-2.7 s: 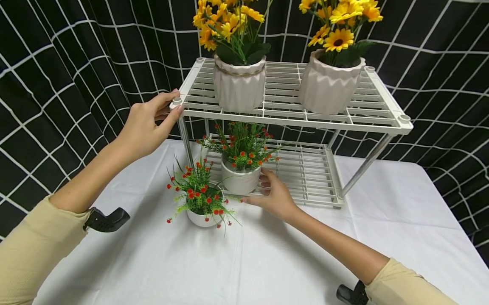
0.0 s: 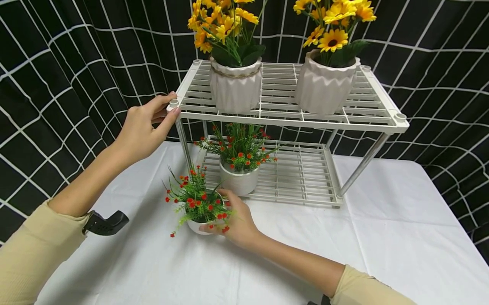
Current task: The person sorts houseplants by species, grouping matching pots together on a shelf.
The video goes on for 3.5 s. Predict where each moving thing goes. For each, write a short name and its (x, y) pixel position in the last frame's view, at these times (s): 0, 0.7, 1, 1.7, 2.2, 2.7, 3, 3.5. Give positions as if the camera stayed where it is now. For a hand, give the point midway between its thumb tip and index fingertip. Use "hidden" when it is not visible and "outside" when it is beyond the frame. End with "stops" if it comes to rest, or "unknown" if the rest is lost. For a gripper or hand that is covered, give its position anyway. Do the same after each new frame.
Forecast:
red-flowered plant in smooth white pot: (202, 209) (230, 212) (250, 214) (275, 211) (291, 201) (297, 189) (300, 182) (300, 173)
right hand: (223, 204) (247, 206) (262, 208) (287, 205) (302, 199) unknown

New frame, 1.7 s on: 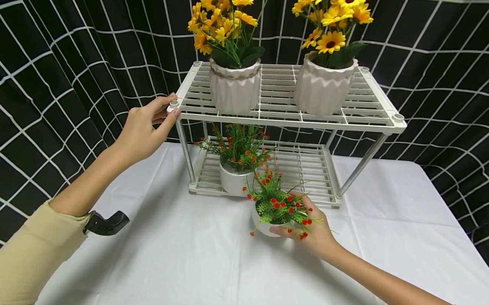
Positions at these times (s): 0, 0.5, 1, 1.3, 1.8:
red-flowered plant in smooth white pot: (274, 211) (291, 202) (297, 189) (300, 182) (299, 173)
right hand: (286, 205) (301, 199) unknown

